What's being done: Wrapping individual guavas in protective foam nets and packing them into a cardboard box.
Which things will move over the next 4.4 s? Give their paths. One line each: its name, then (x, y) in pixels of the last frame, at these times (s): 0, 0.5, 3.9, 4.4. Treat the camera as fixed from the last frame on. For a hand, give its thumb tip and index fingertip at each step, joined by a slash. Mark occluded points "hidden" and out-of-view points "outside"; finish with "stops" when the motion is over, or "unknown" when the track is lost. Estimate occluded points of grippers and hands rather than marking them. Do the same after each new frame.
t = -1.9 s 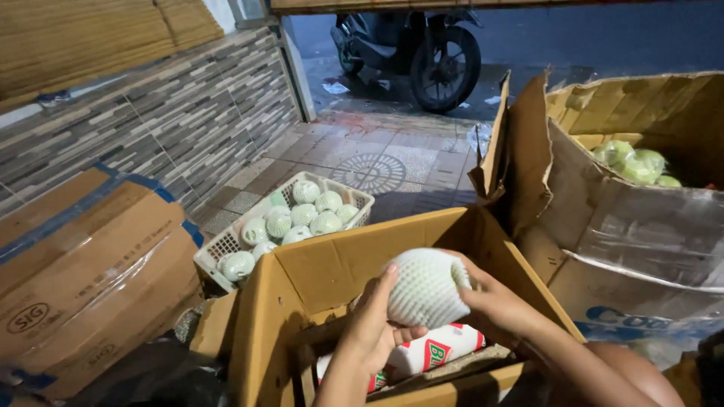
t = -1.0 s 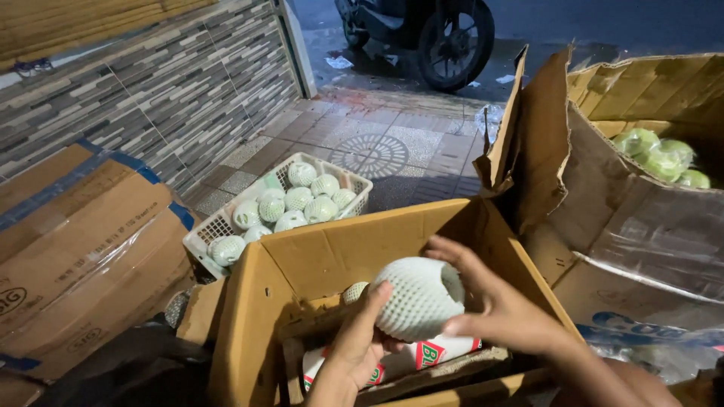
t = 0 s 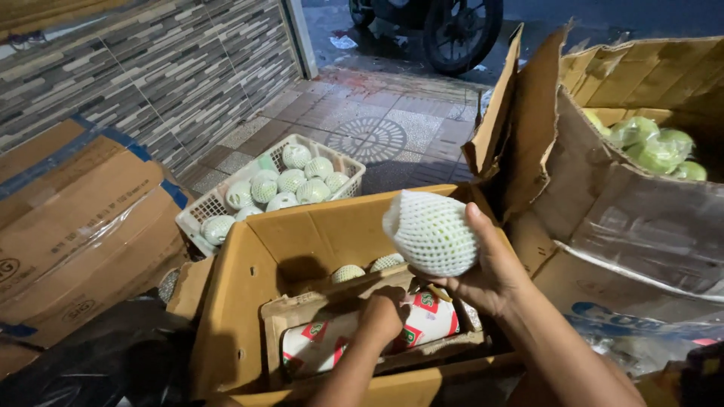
guava in white foam net: (432, 233) (443, 224) (452, 220) (447, 218)
left hand: (408, 306)/(406, 301) (419, 295)/(418, 292) (233, 341)/(211, 386) (320, 328)/(337, 324)
right hand: (468, 209)/(438, 211) (480, 185)/(447, 203) (490, 189)/(462, 201) (489, 199)/(451, 197)

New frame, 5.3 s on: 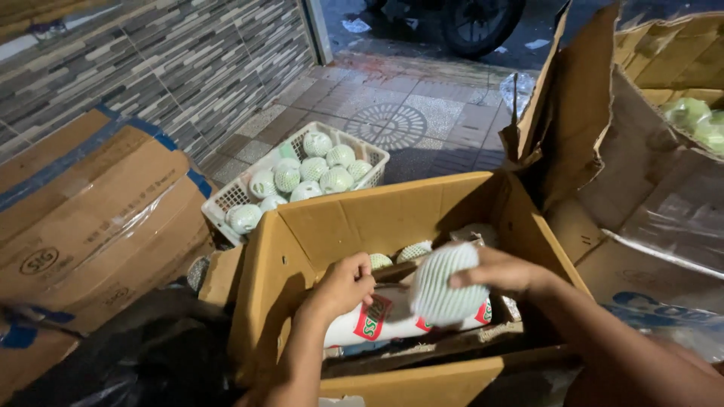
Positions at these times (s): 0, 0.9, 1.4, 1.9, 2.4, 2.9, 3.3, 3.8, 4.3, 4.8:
guava in white foam net: (448, 285) (451, 300) (487, 261) (462, 315) (475, 289) (488, 297) (494, 301) (506, 277) (494, 256) (454, 259)
Bliss cling film roll: (398, 314) (373, 303) (382, 308) (382, 308) (368, 297) (391, 312) (400, 313) (388, 303) (394, 301) (395, 311)
left hand: (371, 283)/(370, 283) (353, 270)/(357, 275) (353, 282)/(360, 289) (370, 279)/(376, 283) (339, 270)/(344, 271) (340, 291)/(342, 296) (341, 305)/(346, 307) (327, 258)/(329, 263) (382, 259)/(371, 266) (421, 280)/(421, 253)
right hand: (430, 290)/(422, 256) (455, 292)/(432, 292) (509, 256)/(455, 231) (463, 311)/(435, 287) (491, 284)/(450, 276) (504, 291)/(465, 289) (508, 295)/(466, 289) (523, 270)/(488, 265) (519, 245)/(485, 236) (481, 241)/(453, 234)

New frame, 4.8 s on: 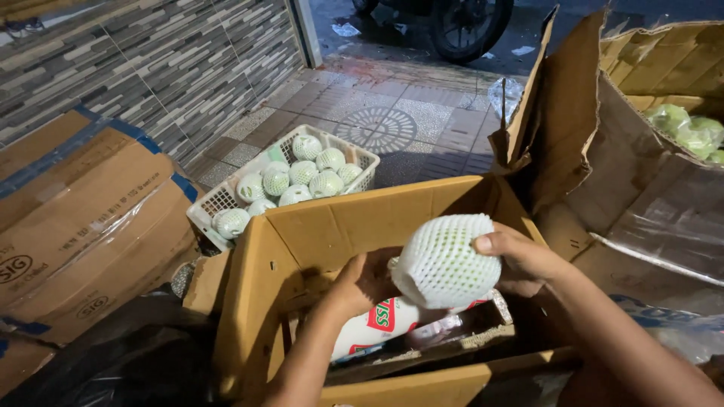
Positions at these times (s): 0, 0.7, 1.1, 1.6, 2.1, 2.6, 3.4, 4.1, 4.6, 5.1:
guava in white foam net: (448, 262) (431, 330) (490, 239) (410, 350) (397, 344) (437, 287) (403, 317) (397, 289) (391, 293) (394, 297)
Bliss cling film roll: (389, 317) (381, 303) (395, 312) (392, 300) (387, 298) (372, 323) (380, 305) (393, 304) stops
left hand: (414, 284)/(414, 257) (397, 247)/(405, 251) (402, 296)/(411, 270) (396, 251)/(395, 247) (395, 247)/(394, 244) (412, 261)/(415, 265) (415, 249)/(411, 272) (420, 292)/(413, 302) (419, 333)/(415, 331) (419, 352)/(414, 327)
right hand: (475, 244)/(446, 238) (443, 307)/(421, 310) (534, 218)/(495, 211) (414, 356)/(398, 296) (393, 339)/(397, 287) (447, 272)/(418, 264) (400, 284)/(395, 308) (447, 257)/(402, 280) (417, 263)/(389, 280) (400, 280)/(396, 285)

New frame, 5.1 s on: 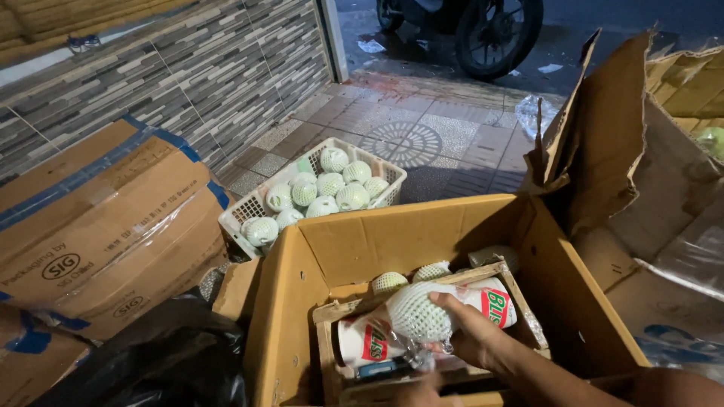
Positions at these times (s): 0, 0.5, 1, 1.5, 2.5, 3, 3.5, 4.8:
guava in white foam net: (421, 314) (428, 313) (427, 307) (428, 301) (417, 324) (404, 299) (409, 288) (407, 299)
left hand: (445, 373)/(439, 347) (415, 281)/(424, 303) (423, 299)/(407, 299) (449, 324)/(410, 282) (376, 297)/(403, 317) (395, 284)/(393, 292) (395, 269)/(396, 284) (387, 279)/(394, 288)
right hand: (428, 298)/(422, 302) (433, 306)/(418, 295) (457, 326)/(454, 343) (448, 280)/(432, 296) (431, 324)/(412, 310) (500, 304)/(519, 315) (492, 325)/(500, 349) (478, 341)/(484, 333)

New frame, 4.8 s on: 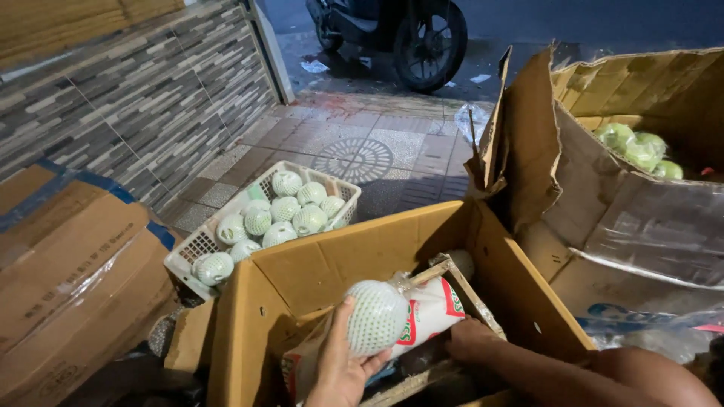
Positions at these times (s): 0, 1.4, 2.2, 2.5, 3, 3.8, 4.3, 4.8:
guava in white foam net: (372, 318) (356, 291) (384, 309) (380, 291) (373, 280) (371, 285) (331, 244) (267, 222)
Bliss cling film roll: (390, 331) (370, 332) (369, 366) stops
wooden film holder frame: (402, 348) (390, 362) (382, 370) stops
small thin knife: hidden hidden hidden (422, 351) (430, 330) (440, 301) (489, 294) (432, 303)
left hand: (349, 301)/(359, 308) (329, 277)/(348, 288) (363, 290)/(374, 305) (366, 269)/(367, 284) (362, 253)/(367, 276) (364, 257)/(365, 281) (310, 225)/(329, 243) (211, 216)/(249, 200)
right hand: (448, 345)/(452, 335) (450, 351)/(448, 334) (460, 383)/(450, 352) (449, 369)/(440, 358) (363, 342)/(355, 333) (468, 307)/(467, 313) (513, 299)/(511, 302) (441, 311)/(437, 312)

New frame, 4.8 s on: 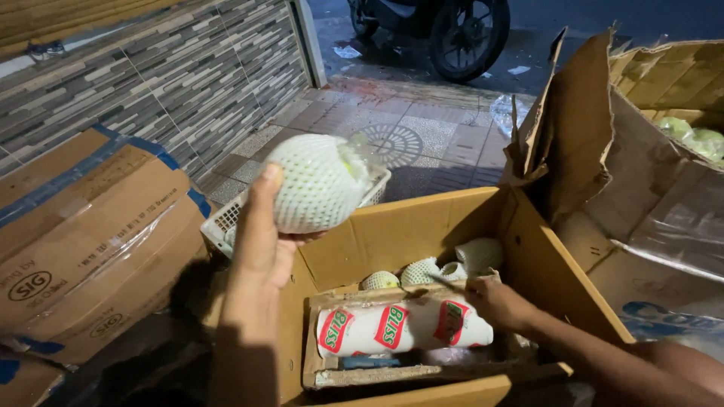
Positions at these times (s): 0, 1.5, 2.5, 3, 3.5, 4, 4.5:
guava in white foam net: (317, 183) (478, 269) (452, 306) (445, 306) (440, 318) (429, 318) (458, 333)
left hand: (272, 170)/(299, 164) (437, 275)/(434, 259) (371, 261)/(381, 299) (404, 276)/(407, 284) (420, 292)/(423, 292) (385, 262)/(390, 256) (410, 316)/(437, 294)
right hand: (465, 293)/(461, 294) (507, 267)/(460, 253) (450, 349)/(455, 256) (439, 346)/(441, 264) (433, 359)/(433, 271) (431, 353)/(418, 291) (472, 352)/(435, 306)

